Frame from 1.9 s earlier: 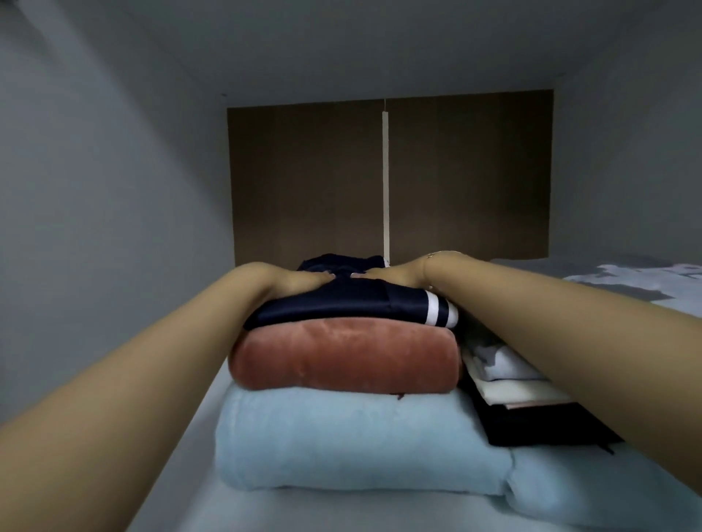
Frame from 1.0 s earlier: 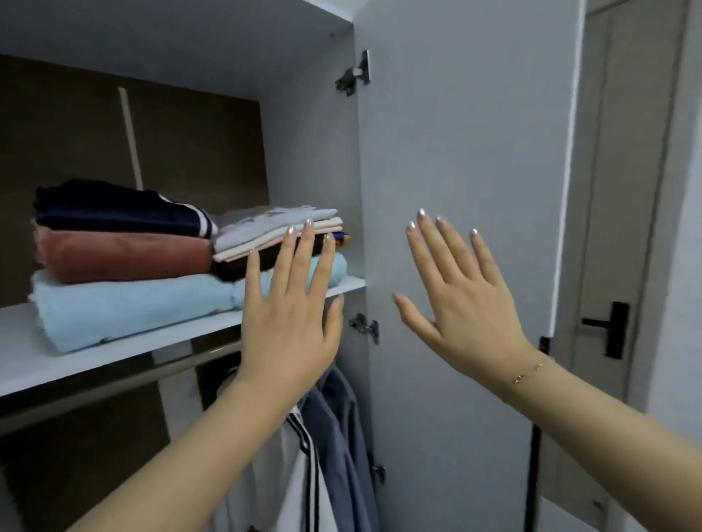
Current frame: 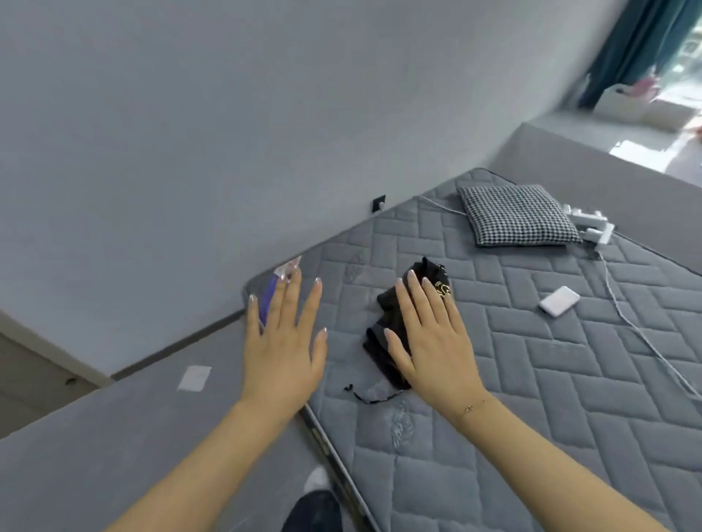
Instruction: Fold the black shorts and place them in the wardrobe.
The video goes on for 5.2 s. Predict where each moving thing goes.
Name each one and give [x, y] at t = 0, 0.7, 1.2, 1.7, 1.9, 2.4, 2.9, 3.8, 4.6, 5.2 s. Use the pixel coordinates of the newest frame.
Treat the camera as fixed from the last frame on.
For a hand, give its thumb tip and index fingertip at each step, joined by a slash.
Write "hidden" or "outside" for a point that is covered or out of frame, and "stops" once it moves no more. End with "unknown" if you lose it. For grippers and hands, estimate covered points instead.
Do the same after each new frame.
black shorts with yellow print: [404, 318] [420, 318] [430, 330] [470, 382] [469, 386] [458, 383] [422, 404] [412, 422] [452, 393] [439, 378]
left hand: [321, 329]/[312, 286] [361, 337]/[364, 338] [384, 343]/[385, 343] [455, 478]/[448, 476] [430, 447]/[430, 448] [400, 363]/[401, 368] [344, 424]/[344, 424] [338, 356]/[343, 357] [394, 322]/[387, 312] [396, 327]/[394, 331]
right hand: [387, 327]/[401, 282] [378, 349]/[393, 332] [470, 355]/[458, 360] [563, 476]/[569, 476] [495, 487]/[489, 497] [446, 465]/[445, 497] outside outside [488, 436]/[493, 426] [449, 327]/[456, 324]

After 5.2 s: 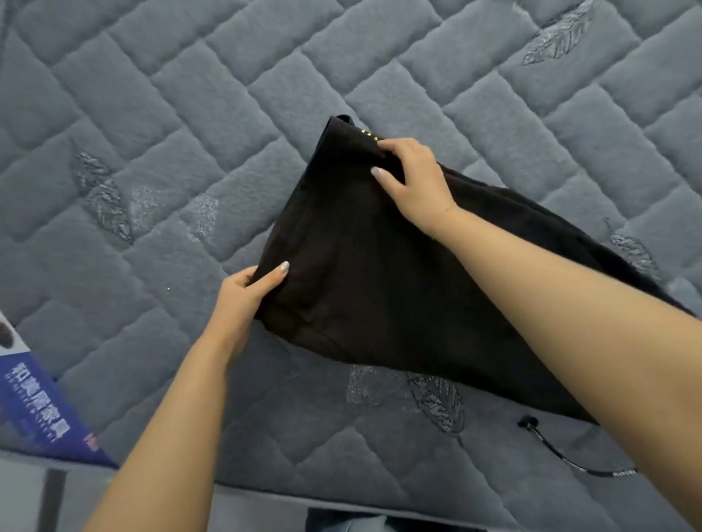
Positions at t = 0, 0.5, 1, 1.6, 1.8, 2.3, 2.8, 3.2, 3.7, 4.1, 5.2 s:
black shorts with yellow print: [433, 285] [416, 289] [407, 287] [431, 277] [441, 274] [471, 287] [485, 285] [418, 242] [353, 220] [356, 219] outside
left hand: [290, 267]/[292, 272] [235, 286]/[241, 303] [252, 296]/[244, 302] [332, 328]/[324, 327] [336, 328]/[329, 329] [340, 307]/[304, 309] [389, 262]/[371, 244] [286, 280]/[295, 268] [288, 259]/[288, 252] [325, 258]/[335, 265] outside
right hand: [376, 172]/[379, 149] [350, 149]/[357, 150] [328, 132]/[334, 134] [549, 260]/[558, 239] [605, 271]/[619, 269] [653, 291]/[685, 289] [642, 338]/[611, 335] [442, 201]/[419, 232] [437, 245]/[449, 233] [427, 181]/[461, 167] outside

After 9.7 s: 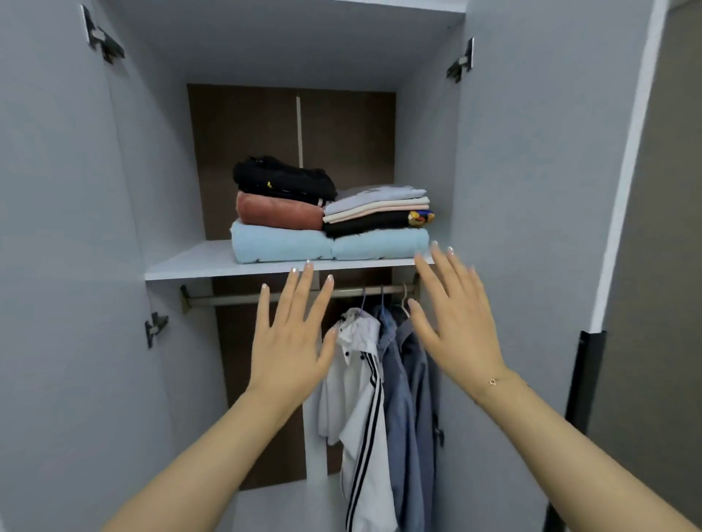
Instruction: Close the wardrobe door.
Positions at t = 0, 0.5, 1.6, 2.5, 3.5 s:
white wardrobe door with black handle: [532, 285] [532, 310] [397, 304] [397, 304] [393, 266]
plain white wardrobe door: [71, 285] [71, 285] [48, 343] [153, 328] [212, 286]
left hand: [330, 327]/[322, 280] [389, 367]/[382, 315] [20, 397]/outside [150, 347]/[141, 301] [314, 302]/[301, 253]
right hand: [415, 301]/[420, 256] [591, 334]/[621, 304] [258, 373]/[232, 329] [304, 344]/[302, 301] [330, 305]/[335, 266]

